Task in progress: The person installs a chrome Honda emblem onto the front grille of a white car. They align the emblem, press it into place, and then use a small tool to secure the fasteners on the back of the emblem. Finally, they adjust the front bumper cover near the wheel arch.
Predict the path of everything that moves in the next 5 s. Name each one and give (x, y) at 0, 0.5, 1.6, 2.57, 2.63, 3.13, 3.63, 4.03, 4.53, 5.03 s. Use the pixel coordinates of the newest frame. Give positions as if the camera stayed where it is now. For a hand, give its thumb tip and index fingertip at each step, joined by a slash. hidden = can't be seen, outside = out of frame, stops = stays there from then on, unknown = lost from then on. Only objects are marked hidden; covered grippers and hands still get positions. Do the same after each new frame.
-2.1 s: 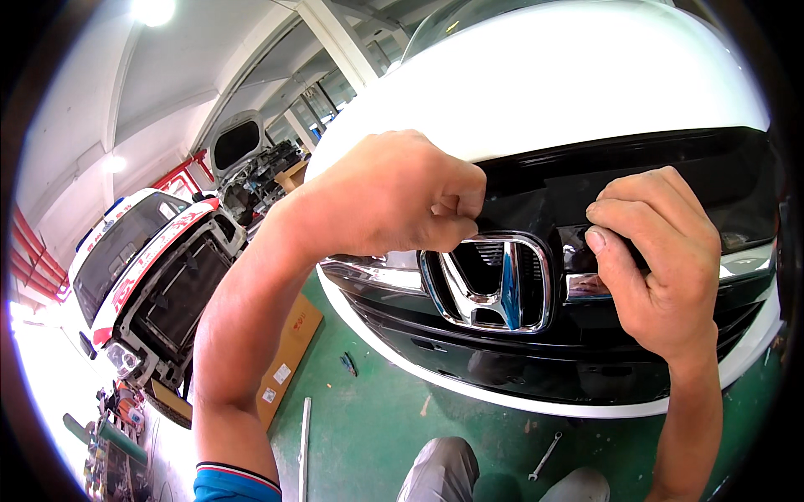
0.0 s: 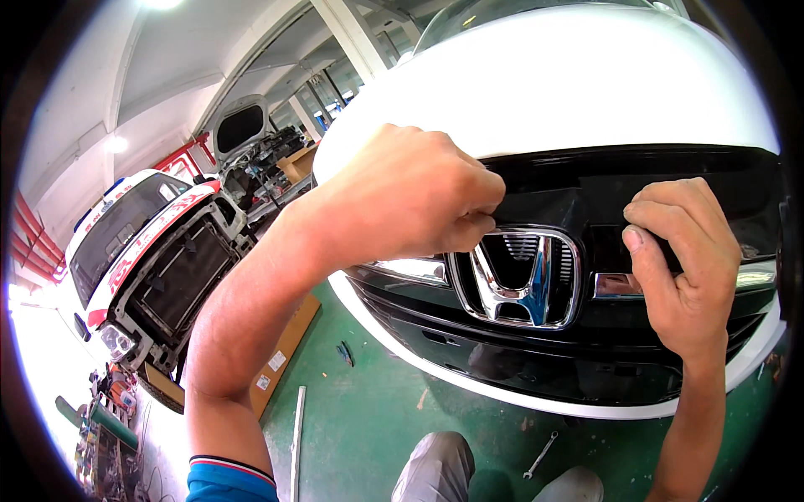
left hand: (468, 215)/(456, 208) (488, 215)/(482, 206) (456, 222)/(453, 212) (471, 221)/(470, 209) (475, 221)/(473, 209) (482, 219)/(481, 207) (484, 218)/(487, 206) (480, 218)/(483, 205) (533, 197)/(517, 186) (491, 267)/(517, 220)

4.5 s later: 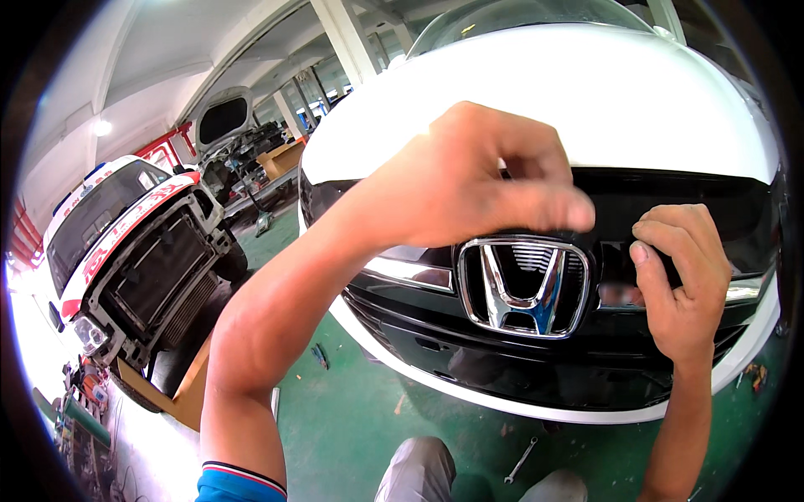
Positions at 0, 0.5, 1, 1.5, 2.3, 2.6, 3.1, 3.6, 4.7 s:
left hand: (550, 210)/(533, 198) (496, 275)/(528, 231) (445, 242)/(442, 225) (463, 242)/(471, 229) (488, 232)/(481, 221) (479, 232)/(476, 220) (461, 239)/(465, 230) (457, 241)/(462, 234) (419, 265)/(428, 253)

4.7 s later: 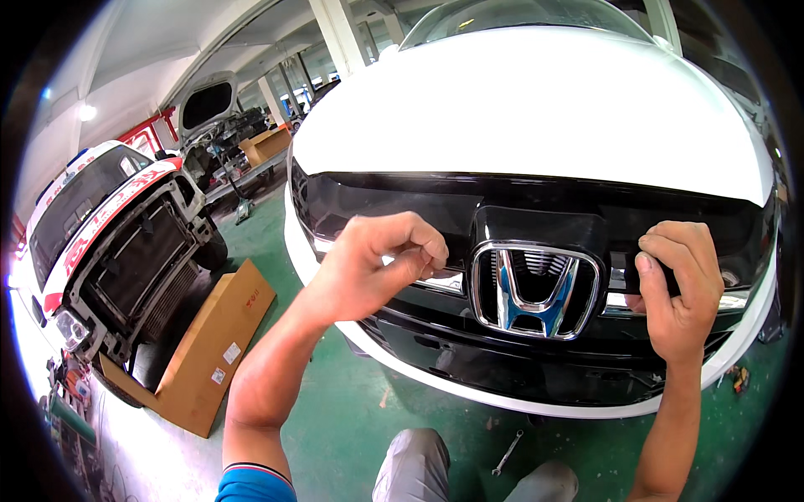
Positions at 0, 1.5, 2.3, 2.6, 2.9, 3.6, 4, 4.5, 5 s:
left hand: (428, 265)/(438, 253) (510, 238)/(519, 229) (527, 228)/(524, 218) (530, 232)/(528, 219) (512, 234)/(523, 221) (501, 236)/(499, 220) (524, 235)/(517, 223) (533, 228)/(524, 210) (508, 233)/(513, 220)

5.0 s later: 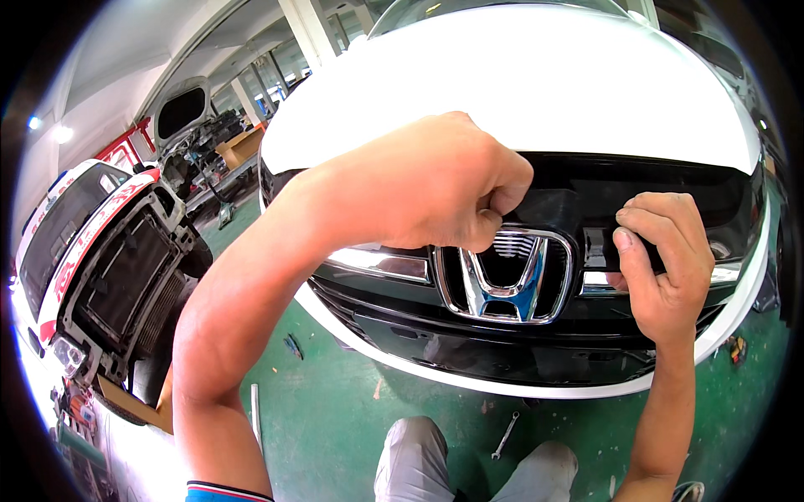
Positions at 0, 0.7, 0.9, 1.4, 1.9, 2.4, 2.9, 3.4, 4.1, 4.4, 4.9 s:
chrome Honda emblem: (502, 276) (503, 275) (502, 277) (504, 274) (503, 276) (503, 275) (501, 275) (501, 275) (501, 275) (502, 270) (513, 262)
left hand: (471, 216)/(474, 201) (469, 213)/(473, 202) (474, 209)/(471, 200) (455, 215)/(463, 210) (463, 210)/(464, 205) (510, 217)/(495, 198) (382, 213)/(395, 195) (566, 394)/(594, 356) (490, 349)/(487, 334) (462, 301)/(438, 291) (454, 309)/(440, 303)
right hand: (628, 234)/(631, 223) (626, 231)/(630, 221) (624, 230)/(628, 221) (626, 231)/(628, 220) (622, 233)/(625, 221) (625, 228)/(627, 217) (628, 229)/(629, 218) (622, 228)/(623, 215) (613, 229)/(625, 213) (560, 291)/(589, 210) (597, 240)/(614, 200)

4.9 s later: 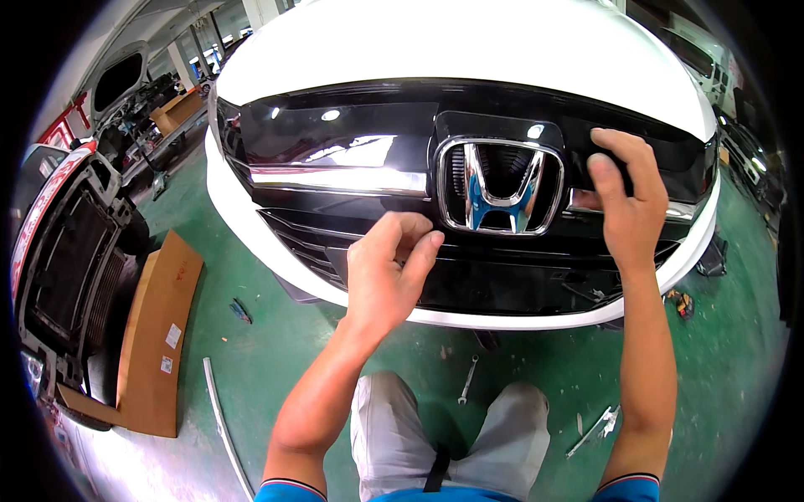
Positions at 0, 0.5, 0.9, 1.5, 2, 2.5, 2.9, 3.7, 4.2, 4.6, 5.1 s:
chrome Honda emblem: (499, 187) (509, 225) (512, 247) (506, 218) (491, 208) (491, 208) (491, 208) (491, 208) (491, 208) hidden hidden
left hand: (441, 234)/(426, 229) (491, 259)/(455, 282) (460, 251)/(456, 288) (464, 200)/(470, 251) (411, 370)/(430, 397) (377, 486)/(384, 496) (387, 488)/(398, 499) (519, 456)/(489, 448) (642, 352)/(617, 362) (734, 266)/(724, 264) (707, 205)/(701, 200)
right hand: (581, 168)/(595, 138) (527, 229)/(572, 151) (573, 229)/(591, 181) (505, 212)/(505, 259) (527, 163)/(519, 137) (477, 171)/(476, 159) (511, 384)/(515, 376) outside outside (711, 441)/(709, 445) (750, 365)/(743, 370)

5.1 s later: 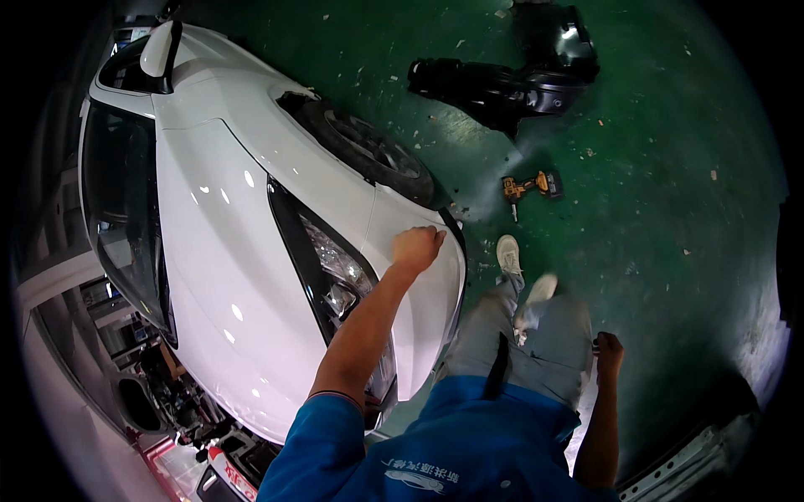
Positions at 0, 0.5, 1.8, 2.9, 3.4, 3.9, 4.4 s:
white front bumper cover: (425, 301) (425, 301) (382, 322) (390, 297) (387, 301) (386, 304) (384, 318)
left hand: (443, 233)/(429, 242) (465, 279)/(470, 287) (454, 268)/(463, 265) (469, 285)/(468, 281) (458, 286)/(462, 276) stops
right hand: (601, 337)/(598, 335) (534, 241)/(534, 243) (383, 203)/(394, 208) (381, 189)/(381, 201) (379, 190)/(385, 202) (376, 190)/(381, 201) (383, 196)/(390, 207)

